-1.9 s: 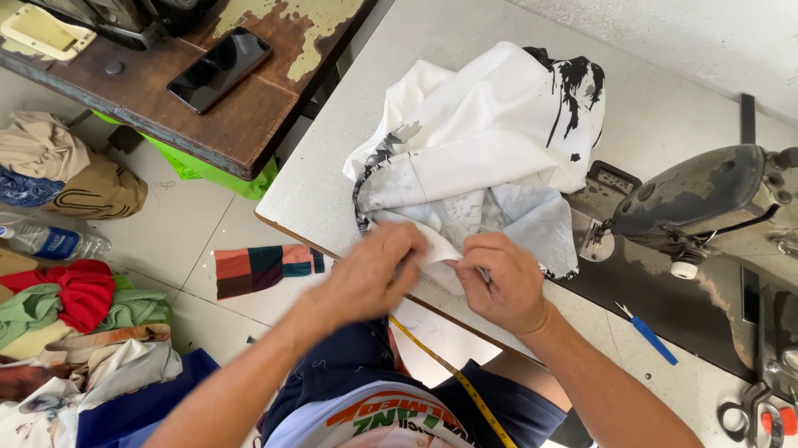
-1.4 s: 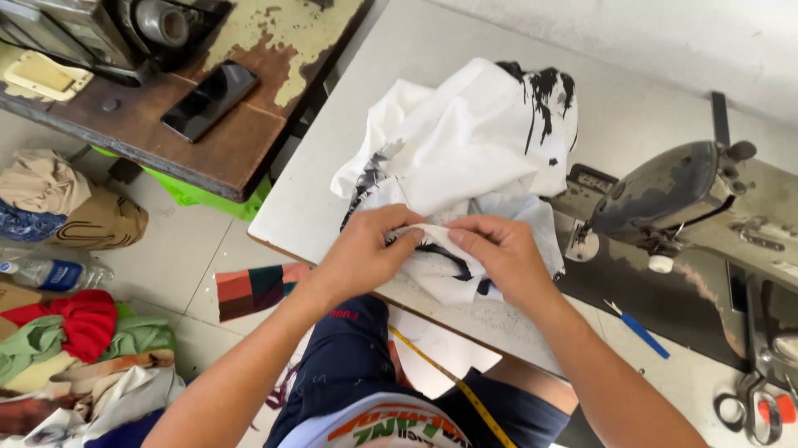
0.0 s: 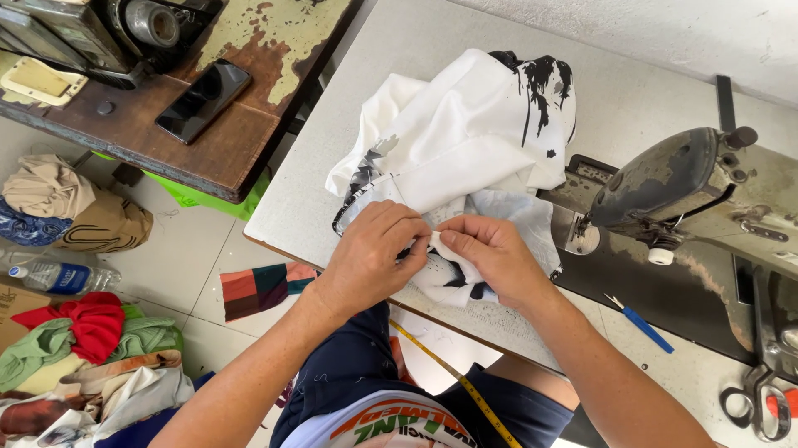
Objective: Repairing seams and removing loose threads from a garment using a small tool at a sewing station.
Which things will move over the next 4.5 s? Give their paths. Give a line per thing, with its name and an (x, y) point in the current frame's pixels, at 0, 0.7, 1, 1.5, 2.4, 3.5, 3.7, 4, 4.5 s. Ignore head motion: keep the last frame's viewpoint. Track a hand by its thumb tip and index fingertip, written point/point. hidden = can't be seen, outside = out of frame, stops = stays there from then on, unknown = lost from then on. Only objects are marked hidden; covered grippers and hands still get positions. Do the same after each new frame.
left hand: (426, 230)/(428, 233) (414, 208)/(418, 208) (425, 234)/(426, 233) (443, 233)/(433, 230) (420, 234)/(421, 230) (403, 244)/(405, 248) (403, 249)/(411, 246) (422, 264)/(431, 265) (386, 226)/(393, 239)
right hand: (440, 233)/(430, 236) (449, 232)/(441, 238) (449, 230)/(440, 216) (446, 240)/(438, 240) (449, 243)/(439, 233) (437, 257)/(443, 269) (435, 259)/(441, 271) (431, 263)/(440, 272) (425, 264)/(434, 272)

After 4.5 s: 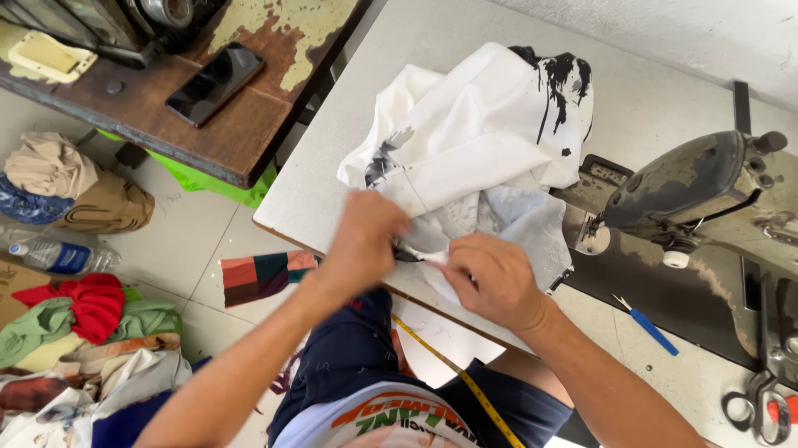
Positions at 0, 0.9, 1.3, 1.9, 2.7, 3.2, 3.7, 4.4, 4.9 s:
white garment with black splatter print: (471, 167) (475, 169) (475, 171) (477, 166) (448, 174) (432, 176) (438, 173) stops
left hand: (400, 217)/(407, 231) (426, 233)/(439, 233) (438, 231)/(442, 224) (376, 174)/(378, 185) (355, 207)/(356, 175) (408, 240)/(425, 243) (412, 258)/(428, 262) (405, 266)/(418, 270) (400, 272)/(417, 268)
right hand: (439, 257)/(447, 266) (452, 234)/(442, 235) (453, 226)/(444, 225) (459, 227)/(451, 227) (482, 237)/(476, 231) (480, 245)/(471, 226) (430, 261)/(426, 262) (499, 245)/(500, 254) (419, 281)/(439, 257)

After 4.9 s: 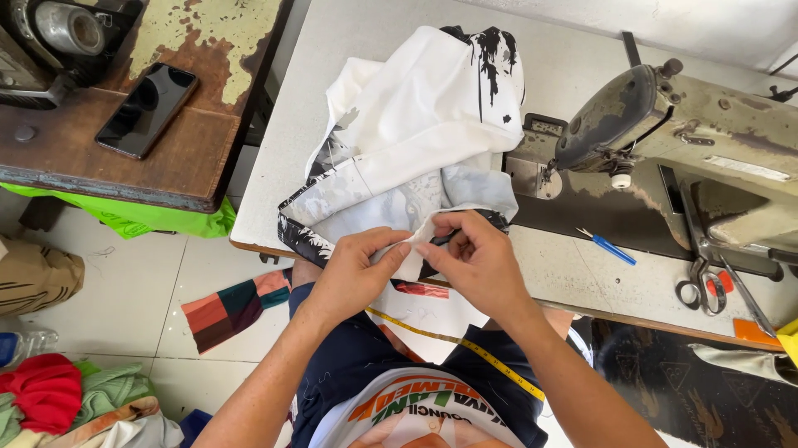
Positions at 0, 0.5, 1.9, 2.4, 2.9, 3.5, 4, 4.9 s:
white garment with black splatter print: (418, 146) (418, 147) (421, 143) (427, 146) (429, 147) (431, 146) (435, 144) (438, 150)
left hand: (403, 247)/(417, 240) (405, 245)/(421, 239) (426, 267)/(431, 254) (442, 269)/(444, 263) (435, 262)/(436, 261) (455, 265)/(456, 256) (456, 256)/(455, 259) (445, 230)/(449, 239)
right hand: (422, 251)/(433, 225) (442, 225)/(434, 229) (434, 252)/(425, 260) (447, 278)/(440, 278) (449, 288)/(445, 294) (448, 289)/(444, 291) (456, 291)/(452, 296) (459, 293)/(456, 297)

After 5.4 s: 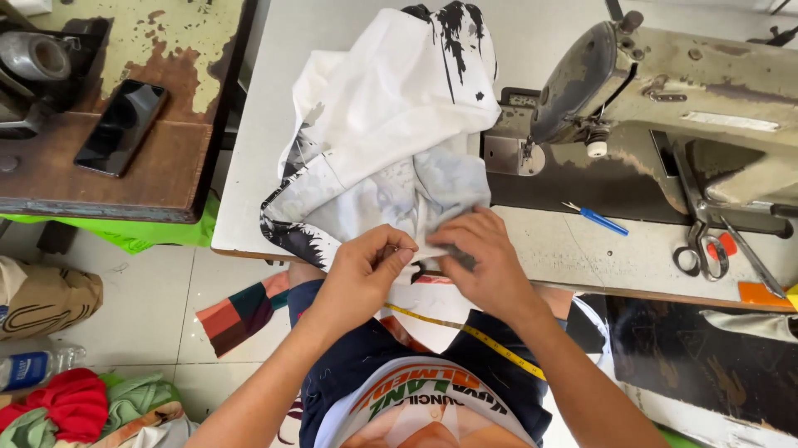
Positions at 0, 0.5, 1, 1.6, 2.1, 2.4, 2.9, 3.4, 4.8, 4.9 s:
left hand: (407, 256)/(412, 256) (388, 228)/(403, 233) (391, 235)/(406, 241) (375, 238)/(387, 241) (396, 293)/(400, 280) (414, 295)/(415, 290) (413, 279)/(411, 284) (408, 272)/(409, 273) (418, 289)/(415, 294) (421, 291)/(412, 296)
right hand: (436, 255)/(428, 241) (438, 209)/(432, 196) (405, 235)/(402, 240) (468, 207)/(466, 213) (416, 291)/(412, 306) (421, 299)/(408, 294) (427, 292)/(408, 298) (426, 294)/(414, 310) stops

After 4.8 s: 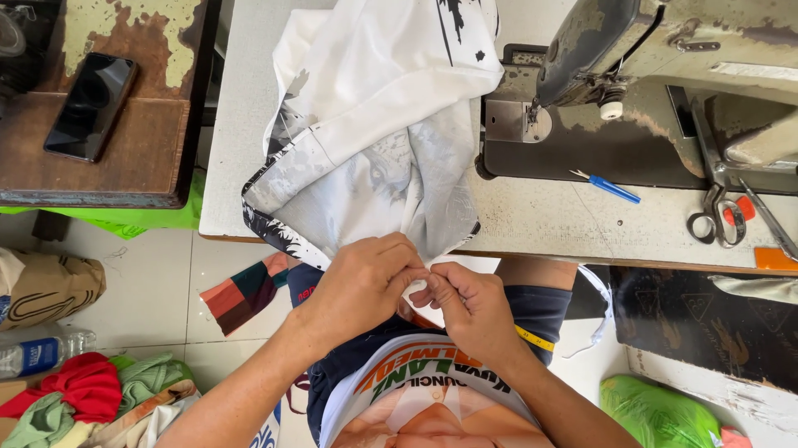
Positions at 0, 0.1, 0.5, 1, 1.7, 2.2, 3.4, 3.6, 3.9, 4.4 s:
white garment with black splatter print: (382, 109) (382, 108) (382, 113) (381, 113) (382, 116) (382, 114) (372, 99) (362, 100) (368, 101) (362, 92)
left hand: (421, 268)/(418, 273) (425, 270)/(415, 276) (401, 220)/(393, 227) (412, 251)/(409, 262) (361, 201)/(367, 203) (399, 276)/(410, 268) (364, 214)/(377, 222) (338, 183)/(350, 185) (347, 195)/(367, 194) (364, 198)/(382, 193)
right hand: (431, 274)/(420, 291) (433, 276)/(421, 294) (434, 276)/(425, 301) (426, 284)/(414, 295) (427, 285)/(421, 312) (434, 281)/(426, 285) (461, 172)/(466, 181) (378, 239)/(393, 173) (417, 164)/(404, 184) (393, 197)/(383, 193)

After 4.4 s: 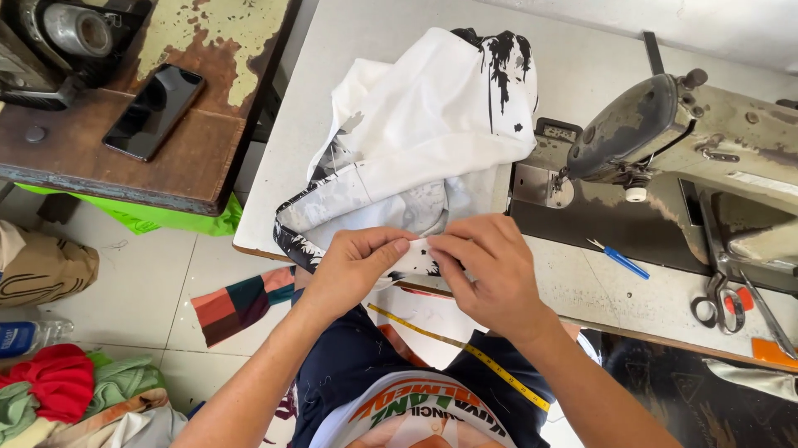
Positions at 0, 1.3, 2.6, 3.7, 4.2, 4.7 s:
white garment with black splatter print: (419, 149) (423, 161) (426, 161) (427, 164) (430, 171) (429, 164)
left hand: (401, 241)/(417, 239) (397, 263)/(407, 262) (431, 266)/(444, 262) (434, 282)/(444, 277) (433, 280)/(442, 276) (442, 318)/(447, 315)
right hand: (434, 246)/(428, 242) (438, 304)/(445, 293) (445, 280)/(449, 263) (457, 278)/(453, 280) (495, 238)/(498, 242) (451, 311)/(438, 320)

